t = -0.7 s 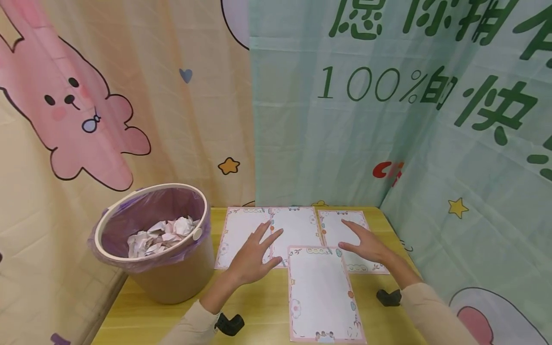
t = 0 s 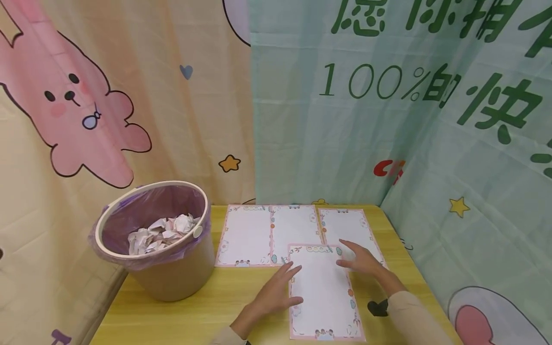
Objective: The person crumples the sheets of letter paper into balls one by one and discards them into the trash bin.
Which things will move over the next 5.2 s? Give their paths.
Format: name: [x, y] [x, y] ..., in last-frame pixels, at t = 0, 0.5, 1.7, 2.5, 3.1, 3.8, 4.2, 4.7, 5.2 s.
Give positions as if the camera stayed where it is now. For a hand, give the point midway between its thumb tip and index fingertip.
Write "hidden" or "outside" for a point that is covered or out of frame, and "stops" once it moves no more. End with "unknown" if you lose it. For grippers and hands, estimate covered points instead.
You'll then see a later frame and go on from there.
pink-bordered letter paper: [323, 289] [323, 289] [322, 282] [321, 253] [305, 239] [291, 239] [287, 242] [280, 245] [279, 246]
left hand: [301, 286] [302, 307] [303, 296] [291, 270] [272, 261] [258, 261] [256, 252] [252, 244] [255, 243]
right hand: [337, 253] [338, 266] [336, 265] [348, 233] [335, 227] [319, 224] [312, 227] [298, 244] [296, 247]

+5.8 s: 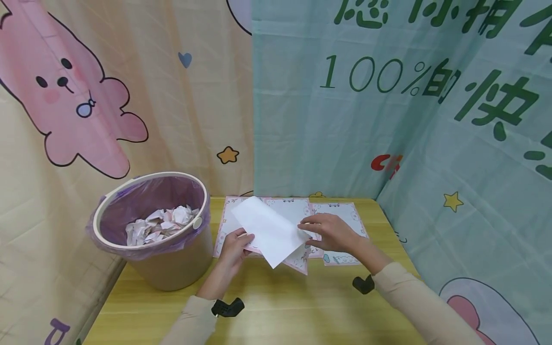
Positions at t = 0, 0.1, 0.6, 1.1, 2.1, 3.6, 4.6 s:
pink-bordered letter paper: [273, 233] [273, 233] [283, 242] [286, 244] [278, 234] [275, 227] [275, 244]
left hand: [251, 234] [252, 234] [258, 237] [260, 237] [264, 239] [265, 236] [264, 246]
right hand: [300, 238] [300, 231] [295, 238] [298, 241] [297, 230] [304, 218] [286, 241]

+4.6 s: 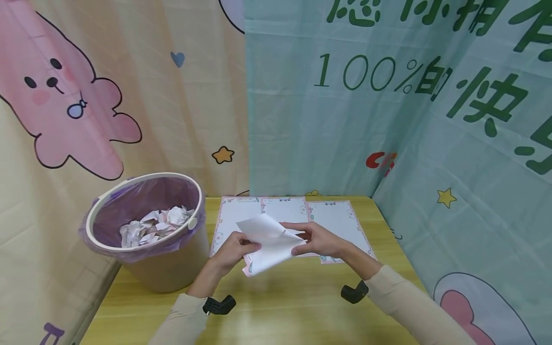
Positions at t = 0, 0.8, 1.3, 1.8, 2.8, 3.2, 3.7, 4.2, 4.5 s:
pink-bordered letter paper: [271, 243] [273, 240] [278, 227] [278, 226] [273, 236] [275, 238] [273, 240] stops
left hand: [260, 246] [257, 238] [245, 229] [255, 225] [262, 233] [268, 234] [268, 239] [262, 236] [258, 234]
right hand: [282, 240] [284, 241] [290, 230] [290, 229] [280, 251] stops

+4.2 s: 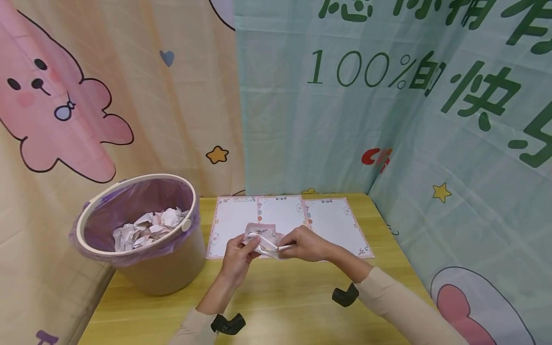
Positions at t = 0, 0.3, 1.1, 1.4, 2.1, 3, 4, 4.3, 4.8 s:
left hand: [258, 236] [254, 234] [250, 232] [247, 231] [250, 235] [251, 235] [256, 238] [257, 242] [259, 238]
right hand: [275, 257] [277, 256] [282, 254] [284, 250] [276, 246] [266, 247] [267, 246] [271, 248] [279, 248]

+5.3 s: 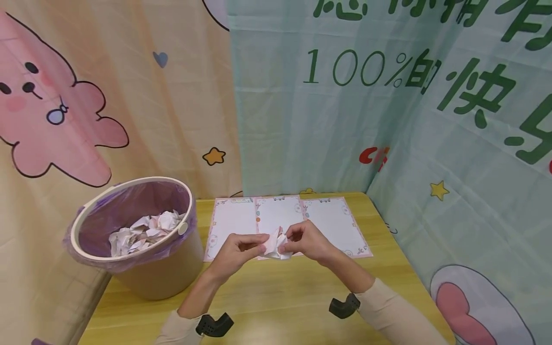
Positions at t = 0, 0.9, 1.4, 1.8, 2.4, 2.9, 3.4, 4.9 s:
pink-bordered letter paper: [276, 245] [270, 250] [275, 250] [275, 247] [275, 249] [277, 254] [282, 251] [287, 264]
left hand: [265, 246] [265, 253] [267, 250] [269, 253] [265, 249] [268, 255] [267, 255] [275, 277]
right hand: [279, 250] [273, 254] [276, 252] [277, 251] [271, 243] [278, 250] [284, 248] [284, 261]

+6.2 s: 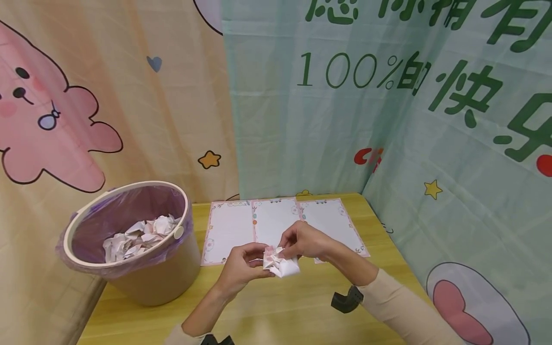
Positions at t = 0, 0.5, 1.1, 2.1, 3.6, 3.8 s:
pink-bordered letter paper: [280, 262] [276, 257] [275, 260] [267, 250] [266, 255] [265, 256]
left hand: [271, 263] [268, 259] [270, 263] [255, 258] stops
right hand: [278, 258] [277, 251] [278, 259] [262, 253] [260, 262] [261, 260]

